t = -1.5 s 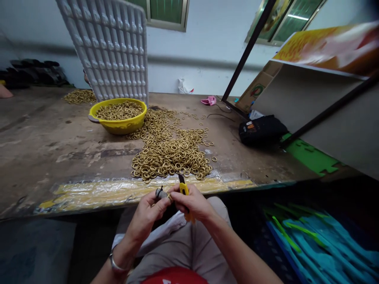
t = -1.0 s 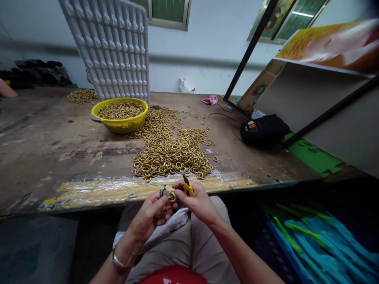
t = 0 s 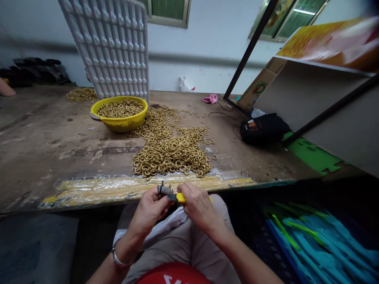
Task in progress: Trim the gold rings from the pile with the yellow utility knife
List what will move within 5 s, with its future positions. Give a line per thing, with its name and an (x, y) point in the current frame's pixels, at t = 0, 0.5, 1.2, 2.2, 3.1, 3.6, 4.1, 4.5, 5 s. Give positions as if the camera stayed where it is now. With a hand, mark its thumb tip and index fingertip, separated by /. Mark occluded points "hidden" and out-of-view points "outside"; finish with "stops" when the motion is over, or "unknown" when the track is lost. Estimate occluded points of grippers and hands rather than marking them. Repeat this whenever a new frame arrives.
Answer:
yellow utility knife: (184, 198) (192, 176) (188, 188) (189, 177) (183, 169) (186, 188) (179, 201) (189, 178) (184, 171)
gold ring: hidden hidden (173, 191) (166, 199) (163, 206) hidden hidden hidden hidden
gold ring: hidden hidden hidden hidden hidden (169, 192) (170, 195) (170, 200) (158, 194)
left hand: (174, 194)/(171, 196) (171, 197)/(166, 205) (170, 188)/(171, 192) (165, 200)/(162, 207) (165, 212)/(164, 208) (165, 192)/(169, 192) (171, 198)/(169, 205) (169, 206)/(166, 212) (160, 187)/(163, 192)
right hand: (186, 195)/(179, 196) (192, 175)/(192, 176) (178, 187)/(179, 192) (192, 178)/(187, 177) (186, 169)/(180, 166) (172, 190)/(171, 194) (182, 200)/(171, 197) (193, 181)/(189, 182) (185, 172)/(183, 173)

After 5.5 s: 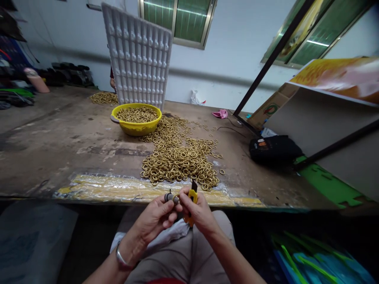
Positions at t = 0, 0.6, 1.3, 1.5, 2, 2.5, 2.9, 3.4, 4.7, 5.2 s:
yellow utility knife: (192, 200) (186, 207) (199, 184) (198, 194) (195, 201) (196, 203) (195, 202) (187, 201) (186, 205) (188, 198)
gold ring: (176, 200) (175, 200) (163, 218) hidden hidden hidden hidden hidden hidden hidden
gold ring: hidden hidden (189, 186) (182, 196) (179, 208) (178, 207) (179, 204) (179, 204) (175, 197) (176, 199)
left hand: (176, 203)/(178, 204) (176, 210)/(174, 216) (162, 221)/(161, 226) (174, 208)/(169, 209) (179, 206)/(176, 210) (179, 211)/(175, 214) (178, 207)/(175, 210) (182, 214)/(177, 220) (177, 200)/(173, 204) (177, 204)/(172, 209)
right hand: (181, 192)/(181, 199) (192, 203)/(183, 202) (191, 183)/(192, 190) (184, 195)/(189, 201) (179, 204)/(185, 213) (179, 205)/(181, 211) (182, 199)/(181, 206) (194, 201)/(189, 202) (185, 205)/(182, 206) (194, 200)/(189, 200)

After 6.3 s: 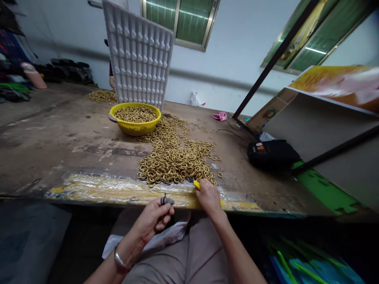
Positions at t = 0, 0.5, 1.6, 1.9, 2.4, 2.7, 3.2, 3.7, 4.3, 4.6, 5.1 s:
yellow utility knife: (198, 186) (188, 205) (179, 209) (185, 197) (201, 190) (191, 205) (186, 199) (180, 211) (205, 195) (206, 191) (204, 189)
gold ring: hidden (173, 196) (172, 200) (171, 201) (157, 215) hidden hidden hidden hidden hidden hidden
left hand: (173, 204)/(171, 210) (175, 202)/(173, 198) (173, 204)/(171, 208) (173, 205)/(167, 210) (167, 201)/(168, 205) (174, 207)/(172, 204) (172, 207)/(171, 210) (174, 207)/(170, 211) (173, 210)/(169, 216) (170, 204)/(168, 206) (169, 203)/(166, 212)
right hand: (199, 187)/(198, 188) (175, 195)/(179, 199) (185, 212)/(173, 199) (194, 200)/(188, 198) (201, 192)/(201, 196) (179, 195)/(181, 201) (175, 199)/(181, 210) (183, 211)/(178, 211) (206, 196)/(204, 196) (206, 192)/(207, 193) (204, 188)/(204, 189)

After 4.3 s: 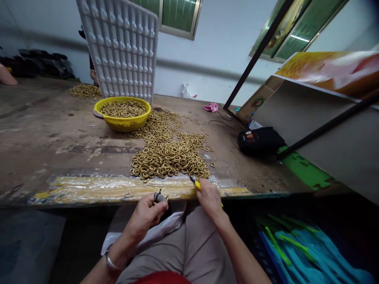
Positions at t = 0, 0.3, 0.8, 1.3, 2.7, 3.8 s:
yellow utility knife: (198, 185) (199, 182) (197, 179) (179, 187) (174, 196) (177, 200)
gold ring: hidden hidden hidden (161, 186) (159, 192) (162, 202)
left hand: (167, 203)/(163, 209) (164, 197)/(162, 199) (163, 196)/(161, 205) (156, 188)/(157, 191) (156, 195)/(159, 199) (160, 195)/(162, 200)
right hand: (199, 186)/(198, 186) (199, 182)/(200, 183) (197, 179)/(197, 180) (166, 184)/(169, 190) (164, 188)/(167, 199) (164, 197)/(162, 201)

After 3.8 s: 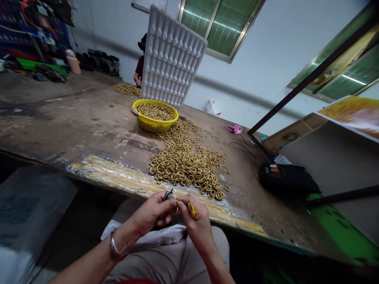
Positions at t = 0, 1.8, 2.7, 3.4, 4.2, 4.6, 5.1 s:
yellow utility knife: (192, 210) (203, 198) (183, 210) (216, 196) (203, 197) (189, 203) (189, 207)
gold ring: hidden (192, 193) (177, 198) (162, 203) hidden hidden hidden
gold ring: hidden hidden hidden hidden (188, 190) (174, 197) (176, 201)
left hand: (177, 200)/(176, 205) (174, 199)/(174, 209) (176, 201)/(175, 207) (177, 203)/(173, 211) (175, 198)/(172, 202) (174, 197)/(171, 198) (171, 204)/(172, 206)
right hand: (180, 202)/(176, 206) (193, 189)/(196, 197) (187, 213)/(181, 209) (214, 196)/(213, 197) (194, 186)/(194, 194) (176, 193)/(182, 204) (178, 193)/(182, 201)

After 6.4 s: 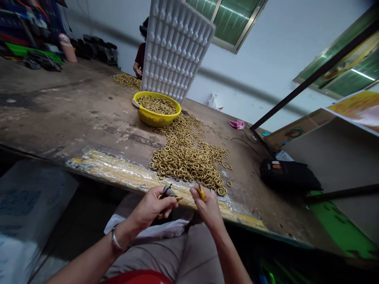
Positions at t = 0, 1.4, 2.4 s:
yellow utility knife: (202, 195) (195, 207) (184, 213)
left hand: (177, 201)/(174, 205) (181, 206)/(178, 206) (180, 213)/(176, 214)
right hand: (193, 189)/(191, 196) (183, 202)/(178, 199) (189, 212)/(179, 204)

